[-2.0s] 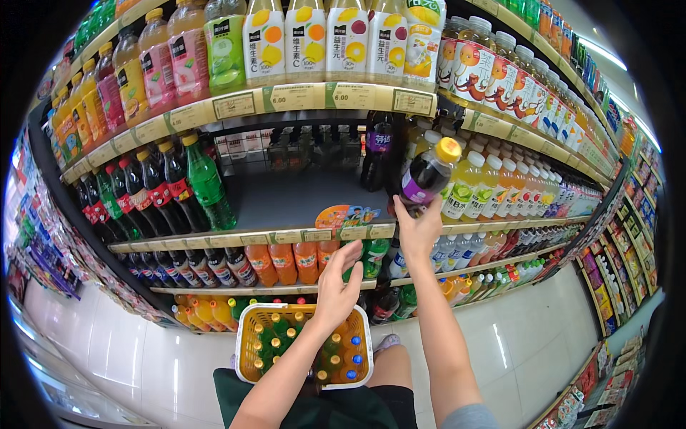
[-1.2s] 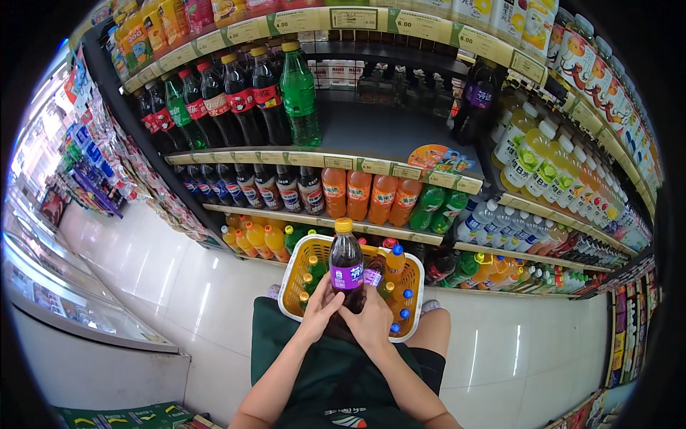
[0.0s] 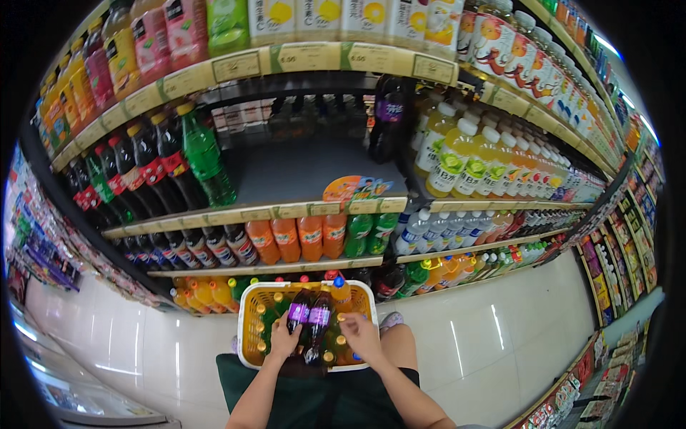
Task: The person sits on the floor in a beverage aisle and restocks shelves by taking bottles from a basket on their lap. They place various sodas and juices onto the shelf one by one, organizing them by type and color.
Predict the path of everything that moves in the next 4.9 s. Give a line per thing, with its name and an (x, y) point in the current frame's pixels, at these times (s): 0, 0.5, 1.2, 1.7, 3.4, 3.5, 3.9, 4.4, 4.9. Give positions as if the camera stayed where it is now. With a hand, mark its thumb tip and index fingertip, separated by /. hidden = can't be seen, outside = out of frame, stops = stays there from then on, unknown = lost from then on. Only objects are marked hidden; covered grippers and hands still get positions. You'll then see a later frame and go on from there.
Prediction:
purple-label Fanta bottle: (387, 118) (392, 121) (420, 167) (320, 343) (274, 325) (268, 320) (277, 321) hidden hidden
left hand: (300, 327)/(286, 309) (334, 272)/(332, 255) (367, 253)/(362, 226) (327, 332)/(321, 320) (285, 333)/(270, 315) (282, 330)/(264, 311) (285, 330)/(264, 307) (303, 286)/(292, 260) (349, 190)/(345, 165)
right hand: (342, 325)/(344, 317) (386, 135)/(411, 124) (410, 184)/(436, 156) (306, 374)/(324, 345) (291, 364)/(294, 357) (293, 365)/(296, 357) (315, 367)/(315, 360) (349, 260)/(348, 251) (378, 125)/(401, 116)

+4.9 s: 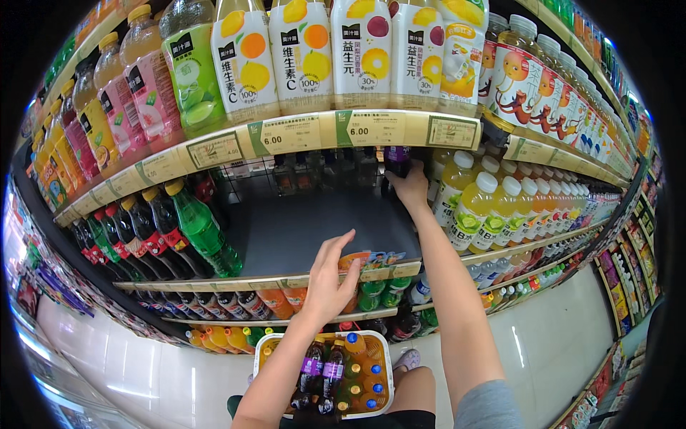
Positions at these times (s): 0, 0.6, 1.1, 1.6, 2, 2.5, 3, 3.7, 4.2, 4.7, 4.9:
purple-label Fanta bottle: (398, 163) (390, 194) (320, 367) (293, 396) (289, 414) (304, 402) (320, 397) (369, 371) (367, 373) stops
left hand: (357, 262)/(352, 235) (354, 282)/(348, 251) (347, 382)/(337, 365) (304, 400)/(309, 391) (279, 409)/(319, 396) (312, 403)/(313, 388) (327, 400)/(322, 385) (335, 398)/(323, 382) (318, 401)/(314, 393) (311, 412)/(298, 409) (315, 416)/(304, 411)
right hand: (387, 172)/(411, 159) (395, 217)/(407, 191) (336, 389)/(345, 363) (303, 428)/(320, 410) outside outside/(318, 418) (318, 424)/(324, 415) (362, 384)/(375, 387) (363, 383)/(376, 382) (327, 413)/(325, 406) (326, 415)/(323, 405)

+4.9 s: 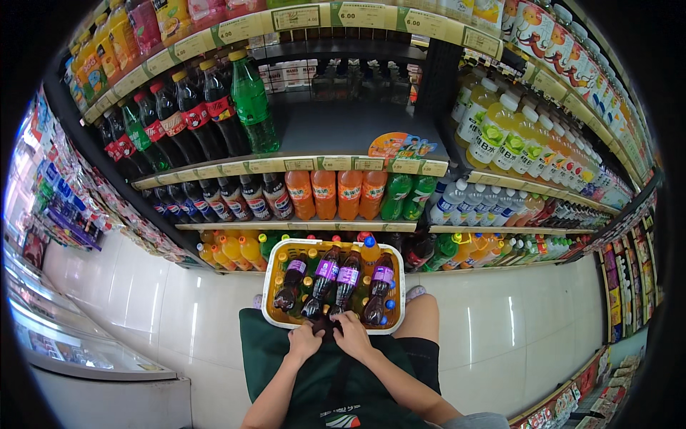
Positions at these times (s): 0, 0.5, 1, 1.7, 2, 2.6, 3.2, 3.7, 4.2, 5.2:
dark brown cloth: (324, 327) (344, 316) (407, 237) (424, 124) (398, 126) (405, 112) (313, 107) (299, 132) (364, 126) (405, 114)
left hand: (323, 332)/(311, 326) (345, 312)/(351, 294) (358, 239)/(358, 235) (372, 153)/(371, 143) (346, 140)/(348, 136) (337, 148)/(341, 141) (321, 181)/(323, 166) (319, 181)/(322, 169) stops
right hand: (335, 329)/(334, 317) (349, 319)/(342, 290) (410, 234)/(406, 210) (414, 132)/(417, 128) (404, 152)/(401, 138) (398, 129)/(397, 116) (315, 120)/(305, 114) (311, 145)/(293, 150) (387, 146)/(371, 153) (402, 123)/(400, 119)

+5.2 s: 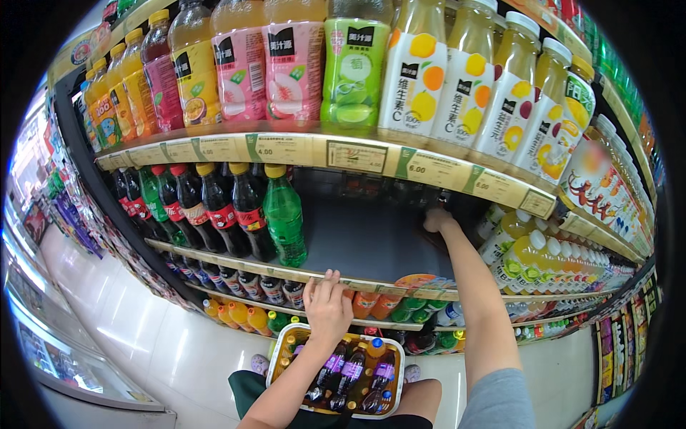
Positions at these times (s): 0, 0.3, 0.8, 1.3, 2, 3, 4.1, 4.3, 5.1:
purple-label Fanta bottle: (299, 351) (299, 351) (299, 351) (299, 351) (299, 351) (299, 351) (310, 360) (332, 356) (455, 285)
dark brown cloth: (431, 223) (344, 222) (329, 254) (342, 382) (340, 428) (290, 411) outside stops
left hand: (341, 295)/(343, 287) (342, 297)/(345, 289) (336, 301)/(341, 292) (332, 324)/(309, 291) (315, 395)/(317, 397) (275, 385)/(266, 373) (303, 377)/(310, 378) (314, 380)/(324, 380) (404, 298)/(394, 267)
right hand: (425, 225)/(423, 218) (341, 226)/(336, 213) (330, 259)/(319, 252) (340, 293)/(331, 287) (345, 403)/(339, 397) (304, 413)/(302, 395) (324, 391)/(323, 382) (332, 380)/(328, 370) (425, 301)/(454, 272)

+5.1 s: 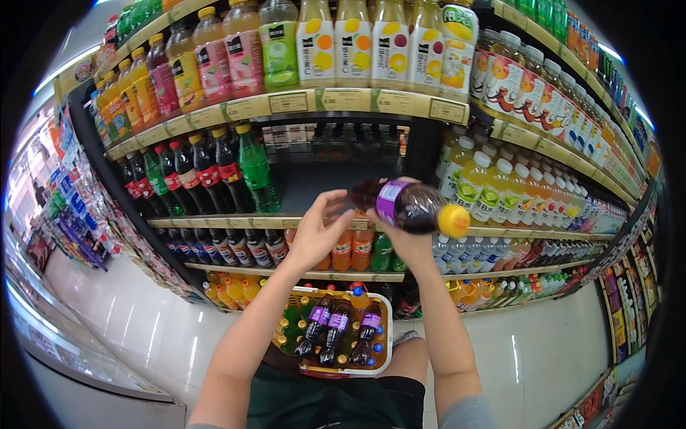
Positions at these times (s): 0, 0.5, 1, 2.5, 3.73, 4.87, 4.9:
purple-label Fanta bottle: (316, 324) (316, 324) (316, 324) (316, 325) (425, 165) (417, 151) (420, 151)
purple-label Fanta bottle: (403, 205) (414, 166) (410, 149) (407, 138) stops
left hand: (352, 214)/(344, 194) (361, 183)/(364, 187) (360, 174)/(375, 192) (324, 340)/(308, 332) (403, 186)/(399, 163) stops
right hand: (371, 215)/(393, 188) (402, 186)/(421, 172) (400, 165)/(418, 159) (330, 342)/(341, 331) (407, 189)/(427, 175) (407, 184)/(423, 170) (411, 189)/(425, 176)

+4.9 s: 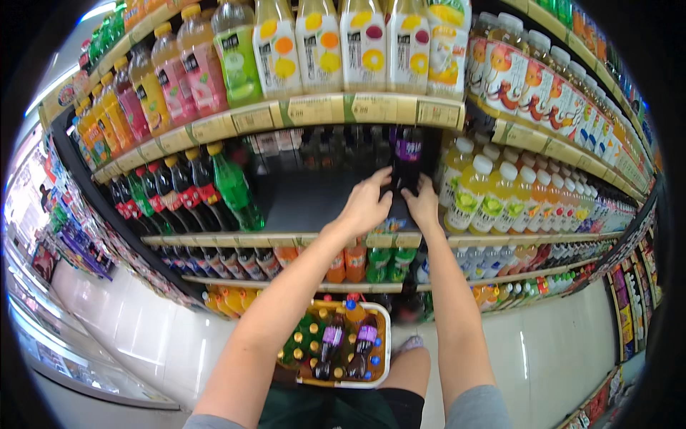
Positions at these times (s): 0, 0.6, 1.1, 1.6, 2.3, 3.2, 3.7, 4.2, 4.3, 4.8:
purple-label Fanta bottle: (364, 342) (364, 339) (365, 340) (254, 331) (247, 302) (424, 182) (406, 171) (405, 161) stops
left hand: (385, 201)/(384, 175) (340, 347)/(343, 337) (317, 340)/(316, 330) (264, 328)/(266, 318) (276, 323)/(244, 293) (361, 221)/(353, 195) (387, 198)/(381, 173) (394, 191)/(390, 167) (388, 199)/(387, 174) (317, 349)/(316, 344)
right hand: (401, 197)/(417, 181) (361, 342)/(375, 331) (354, 348)/(369, 338) (274, 355)/(273, 336) (257, 348)/(269, 322) (404, 208)/(423, 193) (396, 195)/(416, 184) (394, 192)/(413, 178) (396, 196)/(418, 181) (331, 339)/(340, 331)

